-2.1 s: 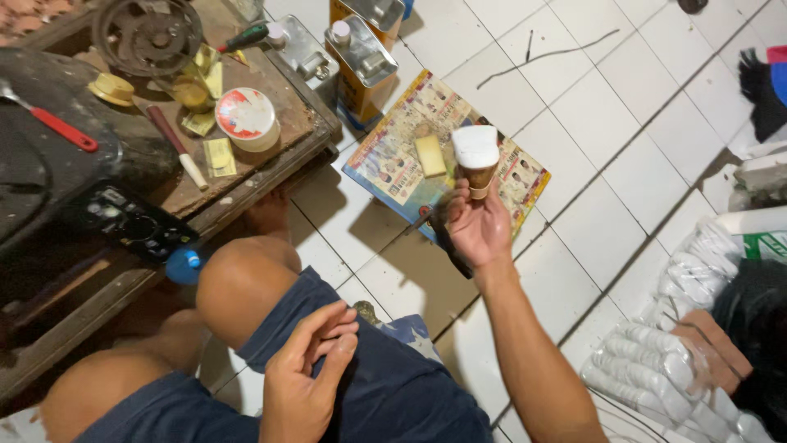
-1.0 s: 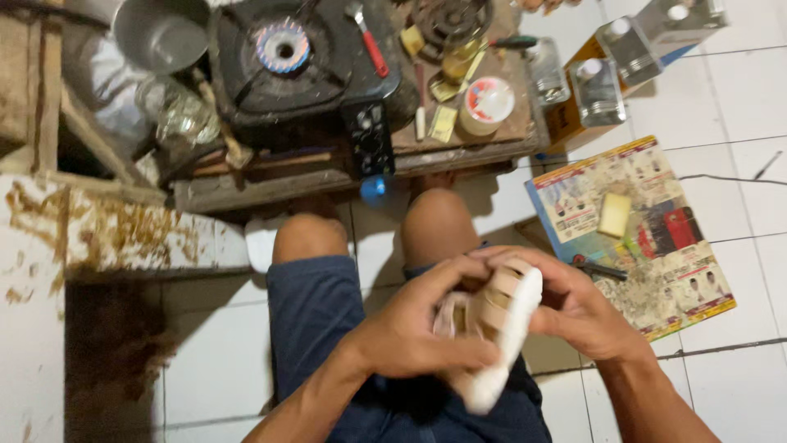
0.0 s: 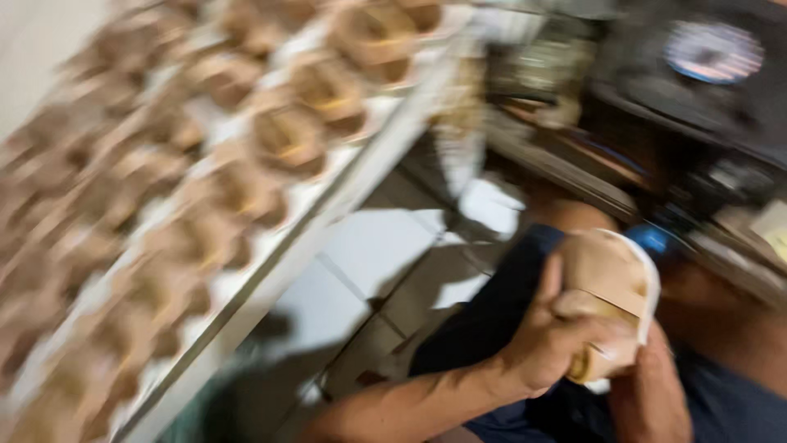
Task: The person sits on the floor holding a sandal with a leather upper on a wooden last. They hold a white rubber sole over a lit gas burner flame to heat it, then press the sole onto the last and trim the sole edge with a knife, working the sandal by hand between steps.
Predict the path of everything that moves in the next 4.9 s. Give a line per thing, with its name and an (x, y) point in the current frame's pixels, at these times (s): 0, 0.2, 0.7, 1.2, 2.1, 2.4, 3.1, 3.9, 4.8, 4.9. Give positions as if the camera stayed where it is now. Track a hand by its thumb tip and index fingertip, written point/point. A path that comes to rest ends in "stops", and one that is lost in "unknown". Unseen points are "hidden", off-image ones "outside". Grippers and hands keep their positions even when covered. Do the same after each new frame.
tan sandal with white sole: (605, 302) (516, 273) outside (48, 406) (41, 426) hidden hidden hidden hidden hidden
tan sandal upper on wooden last: hidden outside outside outside (363, 365) (545, 281) outside outside outside outside
white rubber sole: hidden hidden hidden hidden hidden hidden hidden (473, 194) (542, 295) (546, 289)
left hand: (612, 330)/(588, 238) (504, 309)/(483, 221) (11, 414)/outside outside outside outside (528, 196)/(497, 189) (512, 197)/(504, 191) (584, 324)/(569, 287) (625, 329)/(614, 284)
right hand: (652, 341)/(620, 296) (596, 312)/(570, 263) (541, 251)/(544, 235) (513, 256)/(515, 241) (390, 360)/(351, 314) (580, 249)/(523, 237) outside outside outside outside

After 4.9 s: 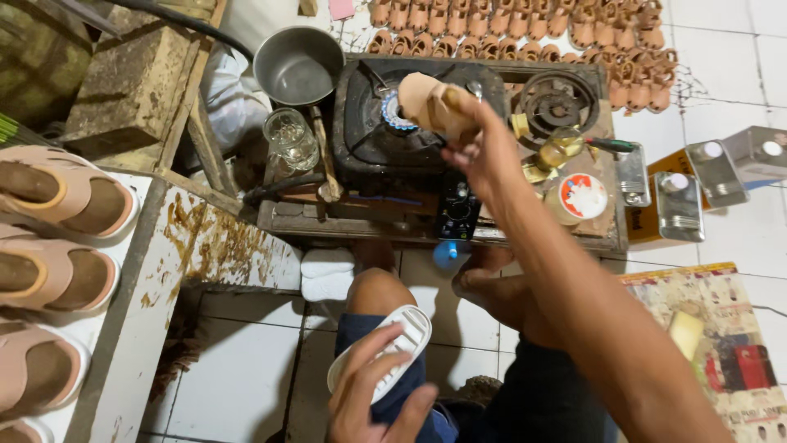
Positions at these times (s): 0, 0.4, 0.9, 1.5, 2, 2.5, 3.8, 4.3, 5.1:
tan sandal upper on wooden last: (437, 107) (471, 326) outside outside outside outside (517, 256) (509, 259) (452, 122)
white rubber sole: (381, 353) (366, 355) (366, 355) (366, 355) (366, 355) (366, 355) (405, 76) (387, 72) (372, 109)
left hand: (429, 385)/(405, 349) (471, 338)/(428, 279) outside/(479, 415) outside outside outside (430, 86)/(388, 8) (400, 89)/(376, 36) (383, 107)/(332, 65)
right hand: (463, 100)/(456, 100) (508, 395)/(499, 316) outside/(499, 433) outside outside (512, 410)/(452, 412) (559, 230)/(507, 219) (551, 232)/(501, 223) (458, 108)/(453, 108)

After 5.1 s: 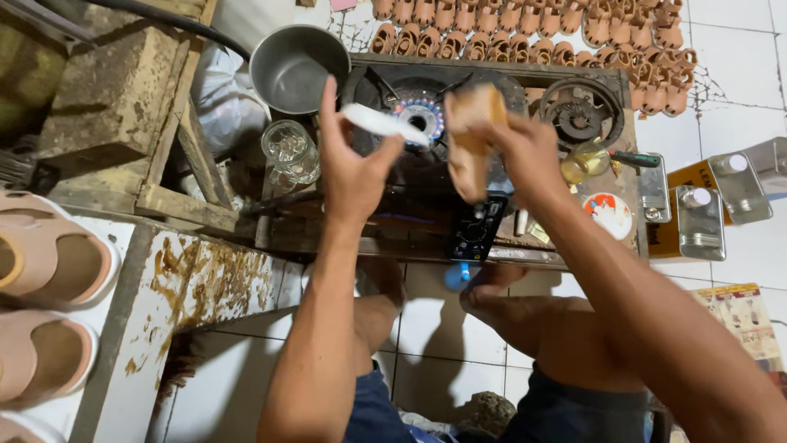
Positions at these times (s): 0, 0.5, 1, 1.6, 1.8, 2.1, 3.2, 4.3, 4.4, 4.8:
tan sandal upper on wooden last: (472, 138) (386, 82) (403, 77) (475, 188) (560, 254) (548, 334) (510, 430) outside outside outside
white rubber sole: (385, 124) (340, 150) (351, 149) (413, 100) (429, 100) (407, 171) (480, 388) outside outside outside
left hand: (399, 125)/(341, 75) (314, 122)/(327, 110) (324, 125)/(344, 108) (428, 117)/(398, 68) (442, 114)/(412, 70) (405, 182)/(404, 153) (451, 407)/(470, 349) outside/(467, 421) outside/(466, 423) unknown
right hand: (480, 123)/(474, 122) (381, 107)/(381, 53) (387, 74)/(410, 61) (472, 182)/(488, 169) (599, 227)/(546, 226) (593, 304)/(519, 288) outside/(542, 396) outside outside outside

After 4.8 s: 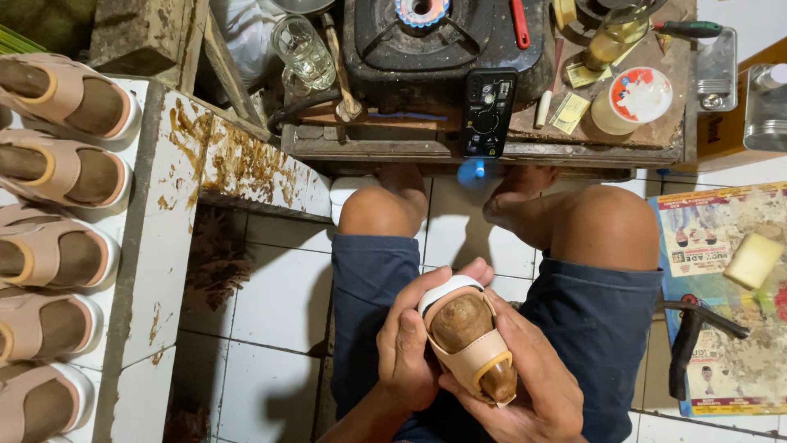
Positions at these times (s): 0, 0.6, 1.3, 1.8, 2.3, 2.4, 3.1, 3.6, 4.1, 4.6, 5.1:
tan sandal upper on wooden last: (471, 345) (468, 345) (476, 349) (490, 388) (558, 416) outside (502, 441) outside (494, 432) (497, 234) (501, 220)
white rubber sole: (446, 293) (444, 296) (446, 309) (464, 343) (532, 366) (537, 412) (493, 386) (492, 395) (496, 379) (502, 256) (498, 240)
right hand: (437, 373)/(499, 312) (436, 374)/(497, 311) (445, 375)/(499, 307) (497, 395)/(497, 364) (619, 403)/(600, 335) outside/(597, 377) outside/(528, 391) outside/(522, 399) outside/(499, 363) (508, 309)/(548, 250) (527, 251)/(541, 220)

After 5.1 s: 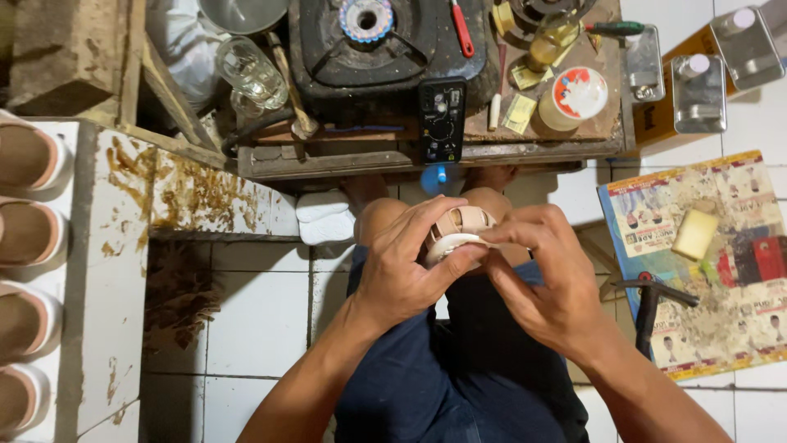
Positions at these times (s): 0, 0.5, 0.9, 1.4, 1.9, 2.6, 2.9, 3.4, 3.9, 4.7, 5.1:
tan sandal upper on wooden last: (457, 229) (461, 311) (443, 344) (468, 343) (514, 406) (456, 335) (457, 338) (458, 333) (459, 327) (531, 437) (482, 371)
white rubber sole: (457, 249) (492, 344) (467, 314) (482, 310) (508, 359) (485, 326) (486, 329) (487, 324) (489, 315) (553, 403) (499, 351)
black cobbler's hammer: (649, 303) (649, 303) (649, 303) (649, 303) (652, 310) (576, 304) (583, 325) (600, 365) (605, 398) (600, 368) (593, 312)
left hand: (479, 253)/(459, 203) (493, 345)/(431, 251) (426, 347)/(441, 276) (497, 386)/(463, 298) outside/(508, 383) (454, 326)/(465, 283) (443, 321)/(464, 280) (438, 316)/(458, 273) (420, 295)/(441, 263) (504, 438)/(520, 394) (502, 409)/(487, 352)
right hand: (485, 256)/(494, 226) (496, 354)/(464, 309) (496, 358)/(499, 295) (517, 365)/(511, 325) (628, 305)/(660, 273) (518, 311)/(496, 297) (530, 339)/(505, 323) (544, 375)/(519, 354) (562, 395)/(527, 372) (582, 361)/(529, 356) (569, 336)/(529, 335)

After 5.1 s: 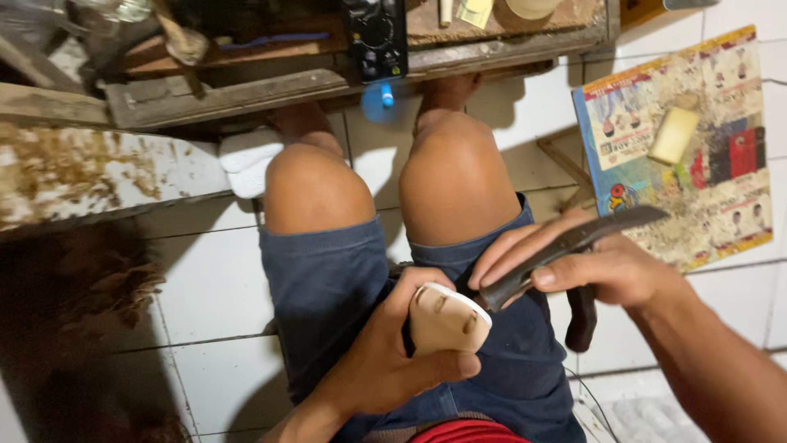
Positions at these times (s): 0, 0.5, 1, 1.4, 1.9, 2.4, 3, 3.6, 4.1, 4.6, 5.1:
tan sandal upper on wooden last: (446, 327) (433, 336) (433, 331) (434, 318) (432, 315) (425, 306) (430, 316) (429, 323) (434, 317) (451, 305) (455, 310)
white rubber sole: (465, 302) (467, 313) (468, 313) (464, 288) (464, 291) (452, 269) (463, 289) (462, 285) (456, 266) (465, 277) (470, 281)
black cobbler's hammer: (572, 246) (565, 248) (577, 305) (578, 343) (587, 361) (562, 336) (566, 302) (576, 281) (576, 255) (580, 226) (585, 220)
left hand: (472, 369)/(451, 302) (455, 334)/(447, 291) (427, 295)/(448, 283) (430, 289)/(445, 275) (415, 276)/(441, 265) (428, 289)/(435, 263) (421, 283)/(439, 266) (434, 299)/(441, 272) (457, 314)/(447, 275) (477, 335)/(456, 290) (481, 343)/(462, 296)
right hand: (545, 282)/(498, 281) (524, 298)/(489, 276) (519, 338)/(495, 308) (519, 361)/(493, 328) (525, 363)/(500, 335) (507, 354)/(485, 326) (512, 315)/(489, 292) (517, 315)/(489, 290) (534, 295)/(496, 274) (550, 280)/(500, 262) (540, 288)/(497, 269)

